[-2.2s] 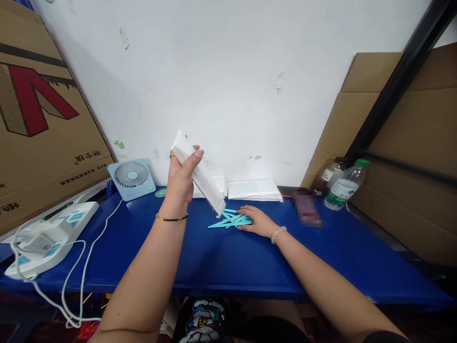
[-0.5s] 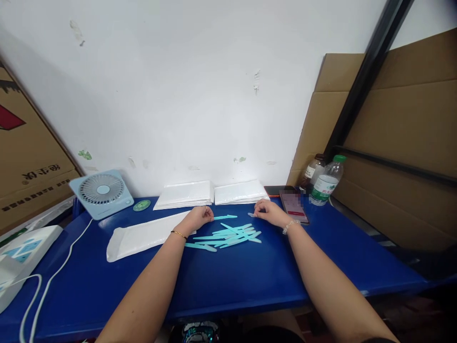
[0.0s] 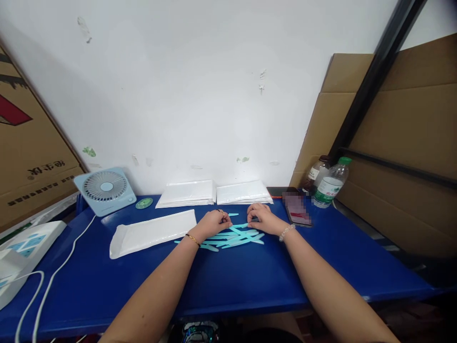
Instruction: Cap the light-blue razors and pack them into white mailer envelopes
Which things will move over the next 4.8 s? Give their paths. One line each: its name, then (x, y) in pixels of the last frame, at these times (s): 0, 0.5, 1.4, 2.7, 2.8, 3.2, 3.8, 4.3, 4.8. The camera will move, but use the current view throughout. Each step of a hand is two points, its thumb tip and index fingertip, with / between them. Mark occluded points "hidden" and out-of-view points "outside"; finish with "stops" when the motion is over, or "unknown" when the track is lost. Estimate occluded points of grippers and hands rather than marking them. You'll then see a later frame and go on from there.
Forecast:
light-blue razor: hidden hidden hidden (240, 241) (240, 241) (240, 241) (238, 241) (236, 220) hidden
left hand: (232, 224)/(229, 226) (224, 220)/(222, 223) (226, 219)/(224, 222) (216, 218)/(214, 218) (219, 227)/(217, 223) (228, 228)/(225, 229) (223, 217)/(222, 214) (225, 217)/(223, 221) (220, 219)/(222, 214)
right hand: (249, 225)/(249, 224) (254, 215)/(255, 216) (250, 220)/(253, 220) (254, 214)/(254, 217) (251, 215)/(251, 217) (239, 225)/(239, 225) (252, 239)/(253, 234) (252, 222)/(254, 222) (263, 255)/(261, 248)

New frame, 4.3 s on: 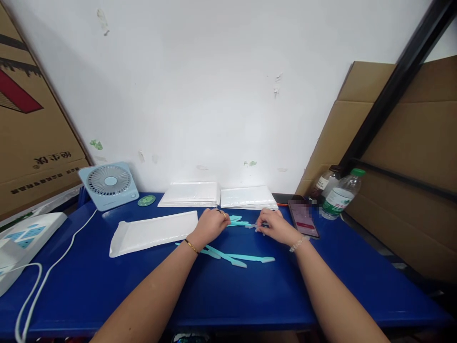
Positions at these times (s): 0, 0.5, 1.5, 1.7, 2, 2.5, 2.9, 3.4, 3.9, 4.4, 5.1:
bunch of light-blue razors: (239, 222) (239, 222) (239, 222) (239, 222) (239, 222) (239, 222) (239, 222) (233, 219) (240, 242) (233, 245) (233, 245)
light-blue razor: (227, 256) (227, 256) (227, 256) (223, 250) (239, 231) hidden hidden hidden hidden hidden hidden
light-blue razor: (207, 252) (207, 252) (207, 252) (207, 252) (207, 252) (207, 252) (234, 239) hidden hidden hidden hidden
left hand: (230, 221)/(227, 225) (225, 222)/(226, 217) (219, 219)/(224, 216) (222, 215)/(224, 212) (234, 228)/(232, 232) (217, 231)/(215, 223) (224, 243)/(224, 243) (230, 223)/(231, 212) (238, 247)/(240, 228) (223, 220)/(224, 225) (225, 218)/(224, 222)
right hand: (258, 228)/(260, 229) (268, 265)/(267, 258) (246, 250)/(246, 242) (242, 256)/(243, 253) (250, 232)/(251, 234) (260, 220)/(260, 221) (241, 240)/(240, 238) (265, 218)/(264, 220) (266, 219)/(266, 220) (261, 215)/(259, 215) (260, 209)/(259, 212)

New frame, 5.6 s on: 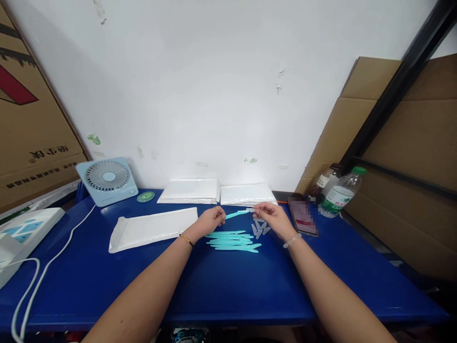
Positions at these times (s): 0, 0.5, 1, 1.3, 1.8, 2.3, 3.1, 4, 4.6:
left hand: (225, 216)/(224, 219) (221, 215)/(221, 216) (226, 232)/(226, 233) (226, 224)/(225, 225) (228, 222)/(225, 224) (224, 221)/(225, 216) (227, 221)/(225, 223) (231, 240)/(229, 237) (227, 225)/(224, 226)
right hand: (256, 211)/(254, 209) (259, 213)/(257, 212) (258, 216)/(258, 219) (254, 214)/(250, 212) (249, 213)/(251, 217) (260, 217)/(258, 217) (250, 216)/(248, 217) (257, 230)/(256, 230) (254, 228)/(255, 229)

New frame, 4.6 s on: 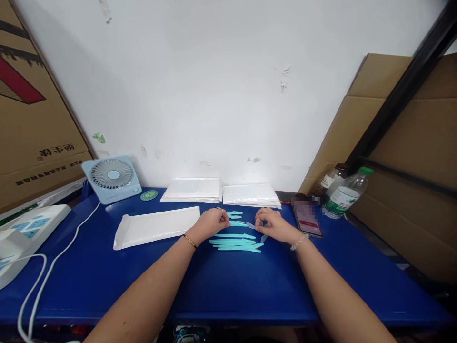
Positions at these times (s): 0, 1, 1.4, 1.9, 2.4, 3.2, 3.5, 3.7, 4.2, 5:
left hand: (230, 224)/(227, 225) (230, 227)/(230, 222) (227, 226)/(226, 228) (228, 223)/(227, 224) (230, 227)/(229, 222) (227, 222)/(224, 224) (227, 219)/(224, 221) (228, 220)/(225, 221) (231, 227)/(230, 222) (235, 216)/(235, 226)
right hand: (257, 228)/(258, 229) (265, 221)/(260, 222) (258, 221)/(259, 222) (252, 223)/(253, 224) (263, 239)/(261, 234) (259, 218)/(257, 217) (260, 213)/(260, 219) (256, 217)/(256, 222) (267, 225)/(264, 224) (264, 209)/(262, 206)

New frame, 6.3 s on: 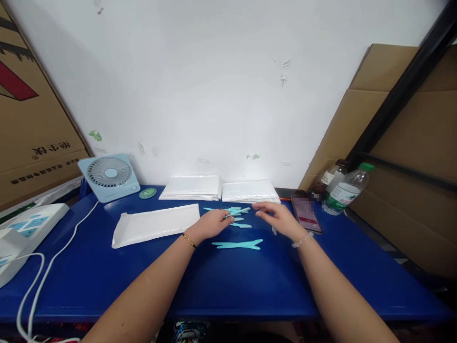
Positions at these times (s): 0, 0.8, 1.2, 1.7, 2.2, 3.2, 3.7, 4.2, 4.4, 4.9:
bunch of light-blue razors: (236, 216) (236, 216) (236, 216) (236, 216) (236, 216) (238, 216) (240, 225) (232, 234) (229, 245) (247, 236)
light-blue razor: (238, 245) (243, 221) (242, 214) (242, 216) hidden hidden hidden hidden hidden hidden
light-blue razor: (236, 245) (236, 245) (236, 245) (236, 245) (244, 244) (239, 216) hidden hidden hidden hidden
left hand: (234, 219)/(233, 224) (233, 220)/(229, 225) (230, 213)/(227, 218) (231, 215)/(228, 219) (235, 243)/(233, 241) (234, 223)/(230, 210) (232, 229)/(232, 223) (224, 241)/(223, 230) (226, 249)/(223, 239) (232, 232)/(233, 228)
right hand: (260, 214)/(254, 211) (264, 211)/(261, 211) (262, 211)/(261, 212) (260, 212)/(258, 212) (278, 225)/(275, 225) (249, 214)/(249, 214) (240, 229)/(237, 218) (237, 229)/(238, 227) (239, 232)/(237, 230) (255, 226)/(262, 198)

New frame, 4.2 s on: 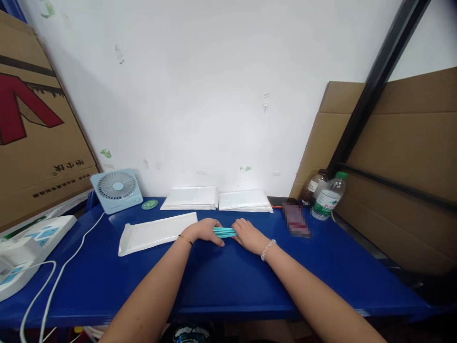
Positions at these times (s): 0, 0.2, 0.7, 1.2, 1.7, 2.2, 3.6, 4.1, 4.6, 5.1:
white mailer envelope: (158, 233) (158, 233) (158, 233) (158, 233) (164, 236) (203, 285) (235, 259) (231, 249) (224, 243) (237, 186)
bunch of light-blue razors: (224, 232) (221, 241) (236, 233) (243, 251) (262, 258) (273, 265) hidden hidden hidden hidden
left hand: (221, 245)/(220, 236) (222, 252)/(219, 244) (227, 237)/(228, 234) (249, 250)/(250, 228) (204, 250)/(199, 230) (211, 308)/(209, 247) (249, 274)/(243, 238) (237, 262)/(236, 223) (226, 240)/(233, 232) (186, 202)/(189, 199)
right hand: (232, 235)/(233, 233) (234, 237)/(233, 236) (246, 229)/(252, 205) (235, 233)/(230, 232) (250, 232)/(251, 232) (262, 237)/(262, 245) (260, 219)/(250, 226) (249, 222)/(236, 206) (230, 226)/(226, 198) (260, 172)/(260, 176)

